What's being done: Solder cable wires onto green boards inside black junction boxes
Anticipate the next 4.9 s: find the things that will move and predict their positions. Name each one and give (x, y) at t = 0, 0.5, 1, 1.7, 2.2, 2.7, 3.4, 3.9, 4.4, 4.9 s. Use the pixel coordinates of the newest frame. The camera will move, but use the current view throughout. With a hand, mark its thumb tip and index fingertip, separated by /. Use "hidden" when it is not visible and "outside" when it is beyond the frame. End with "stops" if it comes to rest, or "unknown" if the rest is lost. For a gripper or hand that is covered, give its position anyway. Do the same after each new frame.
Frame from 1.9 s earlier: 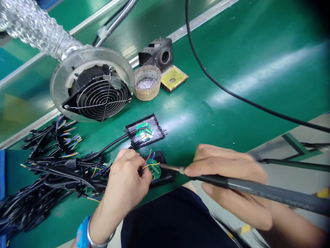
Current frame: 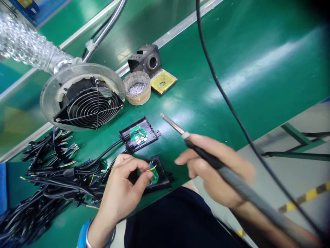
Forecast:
soldering iron: (235, 180) (183, 188) (228, 183) (228, 185) (223, 187) (236, 178) (181, 178) (178, 188) (208, 193) (232, 204)
left hand: (149, 171)/(148, 173) (145, 169)/(146, 173) (144, 168)/(144, 172) (144, 164)/(144, 167) stops
right hand: (189, 162)/(184, 143) (158, 166)/(149, 164) (188, 167)/(182, 151) (188, 178)/(172, 174) (184, 177)/(170, 176) (202, 172)/(189, 165) (157, 157)/(150, 153) (158, 168)/(150, 161) (175, 170)/(164, 164) (195, 190)/(178, 184)

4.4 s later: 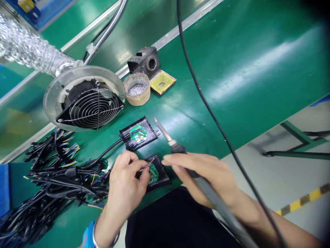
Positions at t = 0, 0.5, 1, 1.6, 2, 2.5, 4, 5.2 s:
soldering iron: (206, 189) (229, 200) (224, 201) (224, 221) (210, 195) (194, 191) (187, 187) (241, 197)
left hand: (144, 166)/(148, 167) (144, 167)/(149, 167) (144, 165)/(148, 167) (144, 165)/(147, 169) (144, 166)/(147, 169) (148, 172)/(154, 167) (144, 162)/(148, 164) (145, 164)/(150, 167)
right hand: (175, 168)/(163, 162) (194, 187)/(177, 182) (192, 188)/(175, 182) (197, 200)/(183, 195) (182, 173)/(175, 163) (169, 171)/(165, 166) (165, 165)/(155, 161) (203, 184)/(186, 177)

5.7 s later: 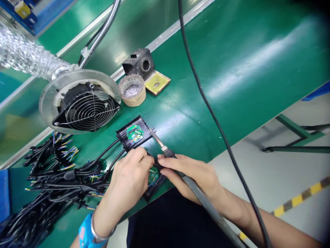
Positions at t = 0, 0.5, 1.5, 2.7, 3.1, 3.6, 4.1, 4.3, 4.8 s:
soldering iron: (196, 189) (238, 191) (226, 195) (245, 118) (222, 69) (169, 65) (165, 71) stops
long bundled black cable: hidden hidden hidden hidden hidden (69, 196) (69, 196) (63, 202) (230, 132)
short black cable: hidden hidden hidden hidden hidden (122, 198) (122, 198) (120, 198) (101, 200)
left hand: (147, 164)/(151, 167) (144, 166)/(148, 168) (145, 166)/(147, 170) (143, 169)/(145, 172) (143, 169)/(144, 173) (99, 204)/(102, 196) (92, 227)/(89, 220) (98, 214)/(101, 207) (158, 208)/(142, 182)
right hand: (166, 169)/(159, 164) (196, 183)/(178, 172) (190, 183)/(174, 181) (184, 116)/(171, 103) (170, 73)/(166, 64) (141, 72)/(143, 65) (111, 152)/(112, 142) (55, 219)/(62, 200) (255, 142)/(259, 162)

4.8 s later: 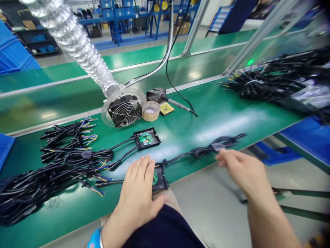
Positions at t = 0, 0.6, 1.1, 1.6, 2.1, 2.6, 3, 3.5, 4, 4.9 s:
black junction box with green board: (156, 178) (152, 174) (151, 172) (146, 168) (152, 173) (149, 168) stops
long bundled black cable: (214, 147) (213, 149) (207, 153) (210, 150) stops
long bundled black cable with tag: (82, 156) (82, 156) (82, 156) (82, 156) (87, 157) (212, 108) (202, 123) (199, 123) (196, 123) (199, 127)
left hand: (159, 194)/(153, 165) (160, 183)/(152, 157) (158, 177)/(158, 166) (153, 176)/(157, 164) (156, 181)/(150, 158) (153, 175)/(147, 154) (153, 154)/(147, 139) (148, 147)/(148, 130) (146, 146)/(154, 137) (143, 145)/(149, 133)
right hand: (225, 148)/(228, 162) (171, 163)/(170, 169) (166, 169)/(164, 168) (165, 159)/(164, 166) (106, 153)/(104, 155) (187, 116)/(179, 117) (185, 132)/(182, 137) (159, 134)/(160, 137) (164, 136)/(162, 140) (162, 138)/(159, 138)

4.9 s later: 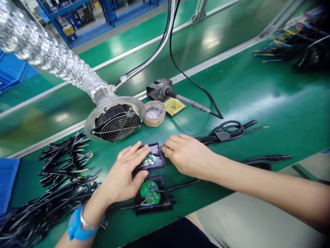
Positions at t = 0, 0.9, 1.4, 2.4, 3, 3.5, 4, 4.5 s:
black junction box with green board: (152, 194) (152, 194) (152, 194) (147, 196) (146, 194) (145, 192) (149, 189) (147, 186)
black junction box with green board: (151, 158) (142, 159) (144, 161) (146, 159) stops
short black cable: (123, 208) (123, 208) (123, 208) (124, 211) (132, 199) (128, 201) (129, 198) (104, 215)
short black cable: hidden (131, 161) (129, 161) (116, 172) stops
left hand: (143, 169)/(149, 150) (126, 162)/(129, 162) (129, 165)/(130, 153) (125, 214)/(128, 207) (127, 196)/(127, 205) (126, 199)/(127, 199) (127, 198)/(131, 200) (148, 209)/(151, 191)
right hand: (168, 152)/(165, 151) (137, 159)/(139, 161) (144, 153)/(142, 154) (143, 211)/(136, 208) (139, 202)/(140, 206) (140, 200)/(140, 200) (128, 229)/(134, 193) (153, 211)/(150, 185)

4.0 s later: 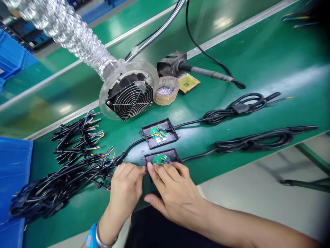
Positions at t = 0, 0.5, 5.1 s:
short black cable: (143, 170) (121, 183) hidden
left hand: (141, 170)/(144, 172) (162, 180)/(164, 164) (120, 168)/(123, 158)
right hand: (145, 194)/(148, 166) (168, 180)/(164, 158) (177, 70)/(178, 68)

